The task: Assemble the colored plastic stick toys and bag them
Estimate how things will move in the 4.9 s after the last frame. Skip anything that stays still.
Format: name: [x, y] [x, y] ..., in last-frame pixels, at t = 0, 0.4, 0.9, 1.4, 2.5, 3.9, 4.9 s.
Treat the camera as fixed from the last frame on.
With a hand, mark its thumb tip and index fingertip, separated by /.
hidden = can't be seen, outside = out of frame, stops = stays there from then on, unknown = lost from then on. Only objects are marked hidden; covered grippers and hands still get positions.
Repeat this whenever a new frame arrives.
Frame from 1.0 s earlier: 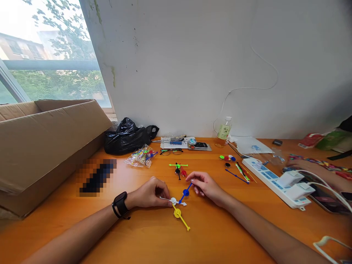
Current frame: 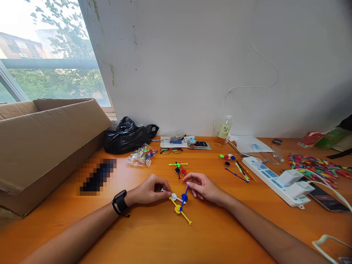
white plastic stick toy: [174, 197] [173, 196] [173, 198] [173, 198] [170, 190] [167, 192] [171, 201]
left hand: [174, 195]/[170, 197] [174, 204]/[173, 196] [175, 203]/[169, 199] [174, 200]/[170, 198] [166, 192]/[161, 188] [166, 194]/[163, 192] [175, 204]/[171, 204]
right hand: [185, 183]/[184, 183] [185, 182]/[187, 184] [185, 181]/[186, 182] [185, 182]/[186, 182] [189, 181]/[187, 180] [188, 181]/[187, 180] [189, 177]/[188, 177]

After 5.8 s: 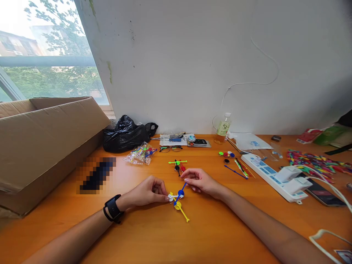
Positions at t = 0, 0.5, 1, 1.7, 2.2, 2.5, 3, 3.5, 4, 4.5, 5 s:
white plastic stick toy: [171, 197] [170, 197] [170, 197] [170, 197] [170, 197] [170, 197] [170, 197] [170, 197] [170, 197] [177, 191] [180, 193]
yellow plastic stick toy: [178, 205] [178, 205] [178, 205] [178, 205] [178, 205] [178, 205] [178, 205] [178, 205] [175, 207] [173, 197] [173, 196]
left hand: [174, 201]/[167, 200] [172, 191]/[165, 194] [170, 193]/[164, 194] [171, 191]/[168, 191] [159, 203]/[158, 191] [160, 201]/[158, 191] [161, 199]/[159, 193] [163, 175]/[153, 185] [163, 176]/[155, 186] [163, 178]/[157, 185] [175, 208]/[181, 183]
right hand: [183, 180]/[182, 178] [183, 181]/[183, 179] [184, 181]/[183, 181] [186, 176]/[187, 176] [186, 180]/[183, 182] [186, 180]/[185, 186] [187, 177]/[184, 181] [185, 199]/[176, 196] [181, 206]/[166, 201] [179, 200]/[176, 200] [182, 199]/[175, 190]

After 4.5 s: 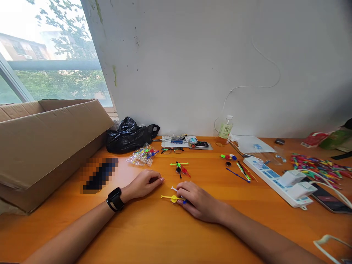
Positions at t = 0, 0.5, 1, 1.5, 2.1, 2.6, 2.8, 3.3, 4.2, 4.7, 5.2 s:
blue plastic stick toy: [185, 201] [188, 197] [190, 195] [193, 190] [188, 195] [188, 189] [186, 186] [184, 183] [190, 197] [183, 197] [183, 196]
yellow plastic stick toy: [174, 199] [174, 198] [174, 194] [171, 191] [171, 196] [167, 197] [159, 188] [158, 187] [171, 190] [172, 187] [175, 182]
left hand: [164, 179]/[158, 187] [176, 210]/[182, 185] [174, 197]/[174, 198] [171, 190]/[167, 194] [173, 202]/[165, 200] [163, 199]/[162, 202] [157, 191]/[153, 194] [157, 191]/[149, 194] [176, 190]/[168, 196] [177, 193]/[167, 199] [190, 201]/[173, 192]
right hand: [180, 202]/[178, 202] [183, 201]/[176, 191] [189, 197]/[181, 185] [191, 193]/[186, 189] [182, 193]/[181, 183] [185, 190]/[182, 193] [185, 189]/[181, 190] [187, 188]/[184, 193] [184, 191]/[181, 183] [184, 190]/[181, 192] [193, 165]/[188, 166]

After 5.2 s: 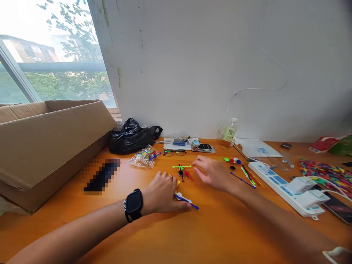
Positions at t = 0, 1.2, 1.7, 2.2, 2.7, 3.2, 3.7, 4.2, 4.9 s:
yellow plastic stick toy: [177, 186] [172, 194] stops
empty clear plastic bag: hidden [187, 129] [179, 139] [155, 143] [173, 141] [175, 109] [179, 123] [178, 120] [181, 172]
left hand: [193, 207]/[175, 196] [182, 146]/[181, 139] [171, 129]/[167, 137] [163, 129]/[158, 136] [172, 128]/[168, 132] [181, 117]/[180, 125] [177, 128]/[173, 134] [173, 123]/[169, 121] [187, 153]/[173, 155]
right hand: [195, 169]/[191, 169] [196, 127]/[197, 127] unknown

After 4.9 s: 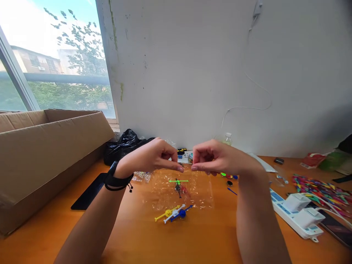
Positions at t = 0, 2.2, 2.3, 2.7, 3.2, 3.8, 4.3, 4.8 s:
empty clear plastic bag: [179, 188] [160, 174] [163, 169] [169, 138] [173, 146] [180, 142] stops
left hand: [185, 168]/[171, 170] [165, 167]/[152, 168] [166, 163]/[151, 166] [162, 140]/[154, 150] [150, 150]/[146, 159] [123, 223]/[126, 196] [129, 207]/[131, 188] [135, 202]/[136, 197]

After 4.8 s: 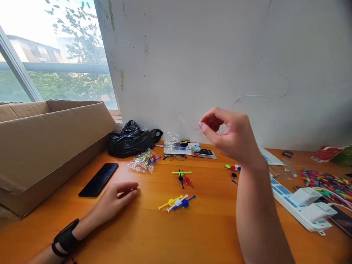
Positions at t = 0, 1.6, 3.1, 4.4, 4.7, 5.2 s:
empty clear plastic bag: [185, 131] [180, 146] [158, 160] hidden hidden hidden
left hand: [138, 191]/[139, 186] [116, 186]/[124, 171] [158, 173]/[153, 177] [157, 177]/[159, 174] [160, 180]/[162, 177] [155, 184]/[161, 173]
right hand: [204, 125]/[203, 128] [192, 144]/[191, 143] [160, 163]/[163, 165] unknown

